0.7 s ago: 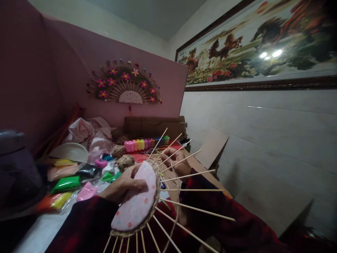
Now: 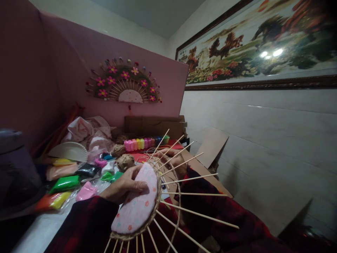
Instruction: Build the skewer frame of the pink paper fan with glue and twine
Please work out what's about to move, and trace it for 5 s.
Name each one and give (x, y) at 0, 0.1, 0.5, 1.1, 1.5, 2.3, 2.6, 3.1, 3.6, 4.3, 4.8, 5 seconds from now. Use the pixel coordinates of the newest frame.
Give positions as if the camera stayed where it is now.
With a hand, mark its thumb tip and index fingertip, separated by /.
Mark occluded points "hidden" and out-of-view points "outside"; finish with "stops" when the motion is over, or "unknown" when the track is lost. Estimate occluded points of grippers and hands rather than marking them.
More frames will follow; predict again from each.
pink paper fan with skewer ribs: (140, 200) (140, 200) (139, 201) (140, 200) (139, 201) (139, 200) (140, 201) (136, 187) (134, 155) (162, 142) (164, 148) (163, 148)
left hand: (149, 187)/(155, 173) (149, 187)/(154, 174) (149, 187)/(155, 173) (148, 188)/(155, 174) (147, 188)/(156, 167) (148, 188)/(153, 176) (148, 189)/(153, 176) (146, 171)/(146, 168) (129, 151)/(130, 146) (129, 156)/(123, 149) (132, 159)/(133, 158) (131, 159)/(132, 158)
right hand: (157, 156)/(155, 158) (158, 155)/(155, 158) (158, 155)/(156, 158) (159, 154)/(157, 157) (159, 153)/(156, 154) (159, 152)/(158, 155) (157, 153)/(158, 153) (168, 162)/(167, 153) (172, 193)/(170, 183) (159, 145)/(158, 144) (160, 150)/(160, 149) (161, 149)/(159, 150)

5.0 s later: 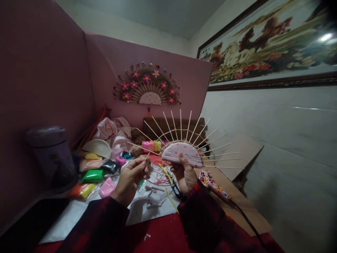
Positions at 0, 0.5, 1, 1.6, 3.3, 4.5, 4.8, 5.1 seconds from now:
left hand: (149, 162)/(149, 160) (147, 162)/(147, 161) (147, 162)/(147, 160) (146, 164)/(145, 167) unknown

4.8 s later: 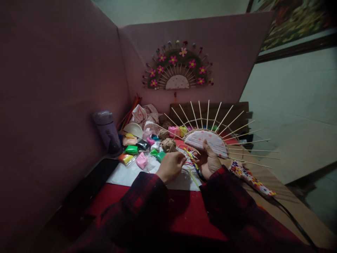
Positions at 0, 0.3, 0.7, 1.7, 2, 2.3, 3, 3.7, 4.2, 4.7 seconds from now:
pink paper fan with skewer ribs: (207, 141) (206, 141) (205, 143) (202, 140) (200, 141) (197, 142) (197, 143) (198, 143) (197, 143) (193, 145)
bamboo skewer: hidden (182, 168) (181, 167) (171, 144) (167, 138) (165, 141) (165, 143) (164, 143) (160, 142) (154, 147)
left hand: (186, 158)/(185, 160) (182, 160)/(176, 168) (180, 157)/(177, 167) (173, 144)/(169, 146) (172, 143)/(167, 138) (170, 144)/(169, 144) (170, 144)/(168, 145) (170, 145)/(168, 145) (162, 139)/(164, 140) (163, 140)/(164, 142)
right hand: (203, 140)/(198, 141) (202, 140)/(198, 142) (201, 141)/(199, 142) (200, 140)/(196, 142) (198, 140)/(195, 143) (195, 142)/(193, 145) (195, 142)/(193, 145) (195, 141)/(194, 146) (194, 142)/(191, 146) (190, 144)/(188, 150)

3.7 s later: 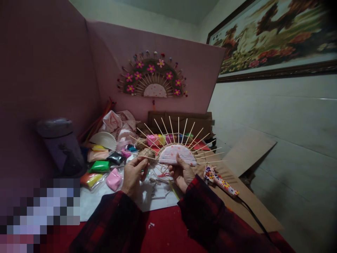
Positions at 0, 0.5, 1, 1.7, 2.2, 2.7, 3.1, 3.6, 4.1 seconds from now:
bamboo skewer: (143, 157) (138, 156) (131, 163) (131, 164) stops
left hand: (149, 159)/(148, 159) (141, 153)/(143, 153) (141, 154)/(142, 155) (144, 154)/(143, 155) (145, 155)/(143, 154) (141, 156)/(144, 152) (139, 156)/(143, 152) (145, 157)/(145, 152) (147, 157)/(144, 156)
right hand: (175, 153)/(174, 158) (174, 154)/(171, 157) (171, 157)/(168, 162) stops

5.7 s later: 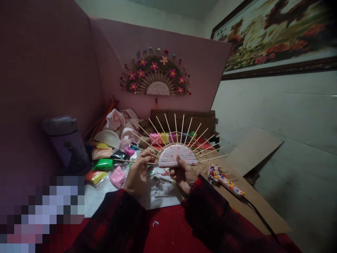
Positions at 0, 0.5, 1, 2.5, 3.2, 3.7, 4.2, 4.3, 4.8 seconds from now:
left hand: (152, 156)/(152, 153) (147, 153)/(147, 152) (147, 155)/(145, 152) (150, 152)/(149, 153) (151, 155)/(147, 154) stops

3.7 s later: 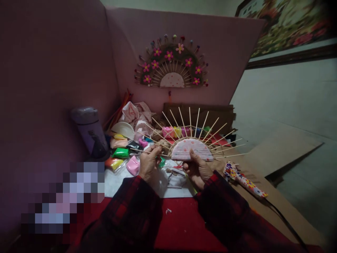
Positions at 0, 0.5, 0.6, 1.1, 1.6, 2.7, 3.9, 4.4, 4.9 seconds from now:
pink paper fan with skewer ribs: (192, 149) (191, 150) (192, 149) (191, 150) (191, 150) (190, 151) (188, 150) (189, 149) (191, 142)
bamboo skewer: (150, 153) (150, 153) (150, 153) (150, 154) (150, 154) (156, 153) (158, 151) (156, 150) (156, 147)
left hand: (163, 147)/(161, 149) (163, 144)/(161, 148) (164, 144)/(161, 147) (163, 145)/(161, 148) (163, 144)/(161, 147) (164, 151)/(165, 154) (164, 155)/(163, 154) (165, 155)/(164, 154) (164, 150)/(163, 152)
right hand: (188, 149)/(187, 154) (188, 150)/(188, 154) (188, 150)/(188, 154) (188, 150)/(188, 154) (188, 151)/(188, 154) (187, 149)/(186, 150) (186, 154)/(181, 152) (189, 152)/(186, 150) (190, 147)/(189, 147)

